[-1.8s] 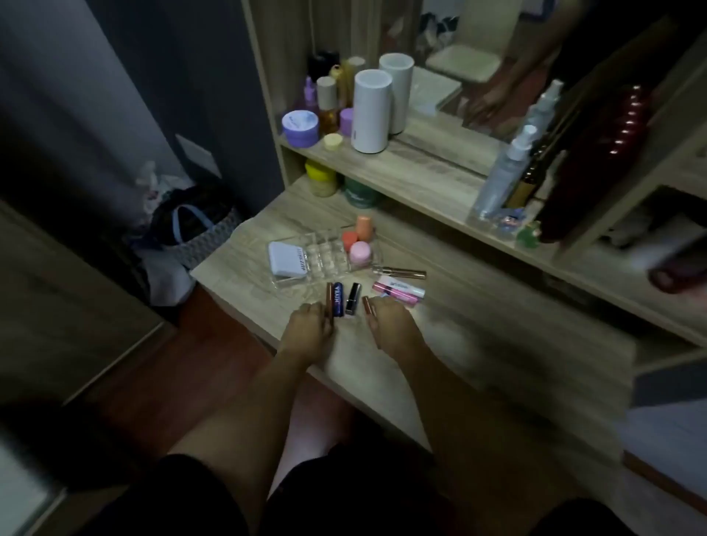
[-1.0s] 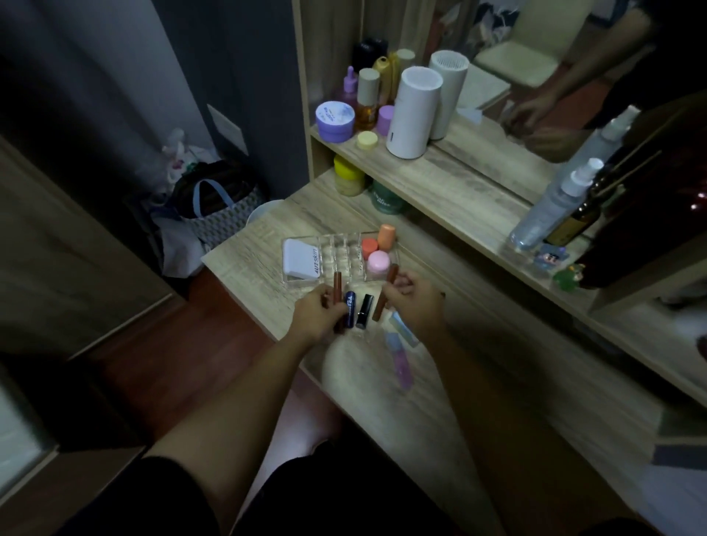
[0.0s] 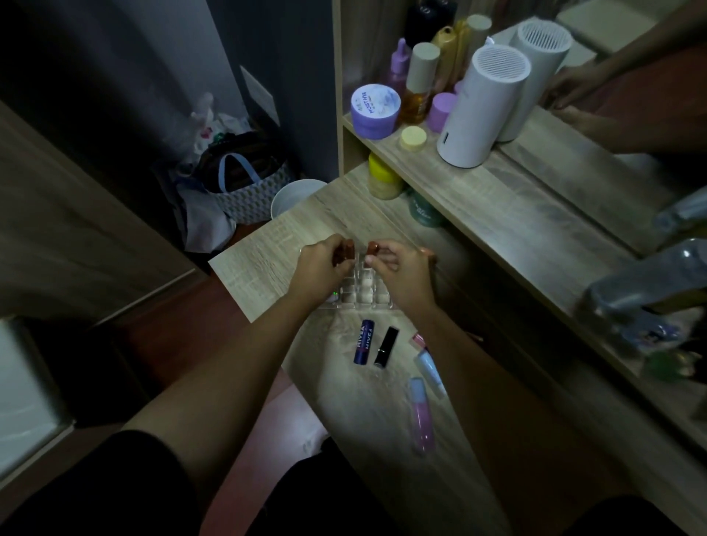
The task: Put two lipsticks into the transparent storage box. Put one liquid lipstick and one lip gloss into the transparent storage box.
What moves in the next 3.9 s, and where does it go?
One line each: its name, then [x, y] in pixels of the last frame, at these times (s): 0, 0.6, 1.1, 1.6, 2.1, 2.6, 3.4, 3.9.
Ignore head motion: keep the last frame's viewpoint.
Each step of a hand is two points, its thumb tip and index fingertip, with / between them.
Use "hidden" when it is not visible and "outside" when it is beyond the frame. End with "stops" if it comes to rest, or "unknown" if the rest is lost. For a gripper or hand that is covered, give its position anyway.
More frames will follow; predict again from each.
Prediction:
purple liquid lipstick with blue cap: [421, 414] [421, 414] [421, 414] [421, 414] [410, 405] [413, 405] [370, 320] [345, 277]
gold lip gloss with jewel cap: [457, 353] [457, 353] [457, 353] [457, 353] [457, 353] [456, 339] [436, 312] [397, 251]
left hand: [351, 262]/[345, 249] [346, 268]/[333, 244] [369, 353]/[362, 339] [412, 395]/[402, 397] [429, 397]/[401, 380] [420, 389]/[412, 372] [356, 280]/[361, 280] [344, 255]/[342, 241]
right hand: [368, 262]/[373, 244] [380, 263]/[388, 239] [444, 340]/[442, 324] [458, 366]/[450, 357] [451, 363]/[451, 356] [464, 332]/[457, 311] [430, 295]/[426, 270] [400, 246]/[400, 231]

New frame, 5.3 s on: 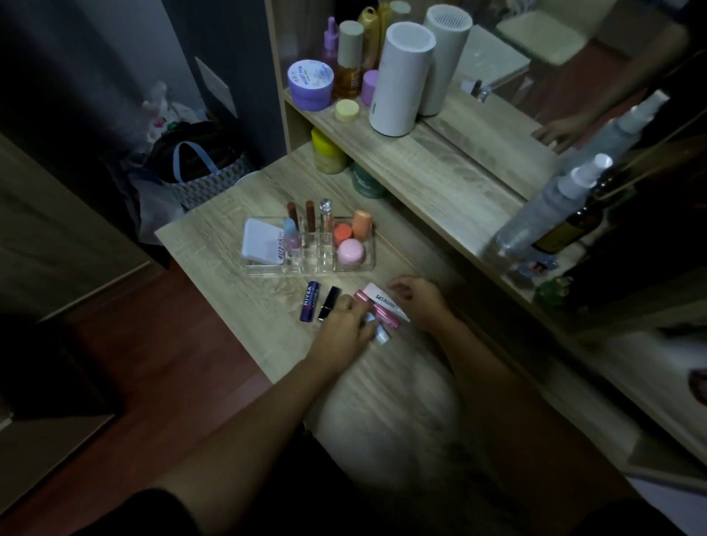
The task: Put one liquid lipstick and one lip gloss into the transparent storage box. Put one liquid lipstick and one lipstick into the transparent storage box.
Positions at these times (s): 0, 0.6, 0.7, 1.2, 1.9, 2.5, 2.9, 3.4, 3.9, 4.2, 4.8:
pink liquid lipstick: [378, 309] [385, 312] [374, 301] [361, 288] hidden hidden [309, 231] stops
white lip gloss squeeze tube: [386, 301] [391, 299] [382, 288] [390, 281] [327, 236] stops
dark blue Nivea lip balm: [309, 302] [309, 302] [309, 302] [309, 302] [309, 302] [309, 302] [309, 302] [307, 292] [286, 243] [287, 237] [287, 251]
light blue lip balm: [378, 330] [378, 330] [378, 330] [378, 330] [378, 330] [378, 330] [378, 330] [369, 321] [316, 245] [308, 247] [305, 253]
left hand: [375, 319]/[368, 304] [380, 308]/[359, 288] [373, 302]/[351, 280] [350, 274]/[344, 266] [309, 227]/[303, 223] [306, 227]/[298, 223] [293, 244]/[290, 229] [316, 297]/[303, 294] [296, 251]/[284, 247] [294, 242]/[283, 239] [289, 257]/[280, 249]
right hand: [396, 297]/[391, 289] [394, 301]/[393, 292] [389, 295]/[387, 285] [389, 283]/[391, 268] [337, 237]/[336, 226] [337, 236]/[335, 227] [353, 247]/[351, 236] [365, 327]/[370, 310] [313, 255]/[322, 238] [309, 259]/[311, 240] [321, 269]/[326, 252]

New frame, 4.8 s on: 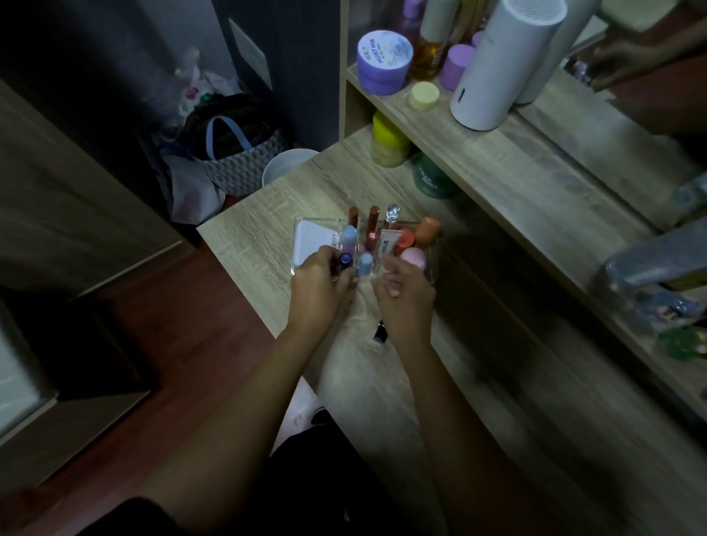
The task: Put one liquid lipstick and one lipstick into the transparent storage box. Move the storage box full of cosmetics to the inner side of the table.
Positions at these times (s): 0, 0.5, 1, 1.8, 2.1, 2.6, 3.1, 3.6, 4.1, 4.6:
slim brown lipstick: [353, 217] [353, 217] [353, 217] [353, 217] [353, 217] [358, 222] [355, 220] [451, 291] [573, 390] [614, 400]
slim brown lipstick: [372, 219] [372, 219] [372, 219] [372, 219] [372, 219] [378, 223] [375, 223] [471, 298] [590, 404] [626, 416]
purple liquid lipstick with blue cap: [349, 238] [349, 238] [349, 238] [349, 238] [349, 238] [355, 242] [351, 242] [432, 306] [540, 394] [575, 401]
gold lip gloss with jewel cap: [391, 217] [391, 217] [391, 217] [391, 217] [391, 217] [396, 222] [394, 222] [491, 304] [611, 417] [643, 430]
pink liquid lipstick: [371, 240] [371, 240] [371, 240] [371, 240] [371, 240] [374, 246] [372, 245] [460, 322] [570, 425] [603, 431]
white lip gloss squeeze tube: [388, 242] [388, 242] [388, 242] [388, 242] [388, 242] [393, 247] [389, 248] [478, 331] [591, 438] [619, 446]
dark blue Nivea lip balm: [345, 262] [347, 262] [347, 262] [347, 262] [347, 262] [352, 266] [348, 266] [424, 334] [526, 421] [559, 423]
light blue lip balm: [365, 264] [365, 264] [365, 264] [365, 264] [365, 264] [369, 270] [365, 269] [442, 343] [543, 439] [572, 440]
black lipstick: [381, 330] [387, 311] [392, 262] [386, 262] [386, 264] [389, 269] [386, 270] [463, 350] [564, 452] [589, 456]
transparent cosmetics storage box: [365, 251] [365, 251] [365, 251] [365, 251] [365, 251] [370, 258] [365, 258] [439, 323] [535, 410] [565, 416]
left hand: [347, 268]/[336, 258] [350, 322]/[348, 304] [372, 347]/[369, 305] [372, 349]/[370, 305] [361, 331]/[356, 308] [337, 290]/[306, 253] [335, 284]/[311, 234] [398, 343]/[398, 280] [487, 415]/[500, 355] [516, 410]/[540, 354]
right hand: [380, 284]/[387, 263] [383, 305]/[394, 293] [395, 271]/[399, 250] [391, 271]/[396, 249] [396, 282]/[401, 262] [395, 290]/[434, 253] [392, 291]/[423, 250] [460, 378]/[512, 343] unknown

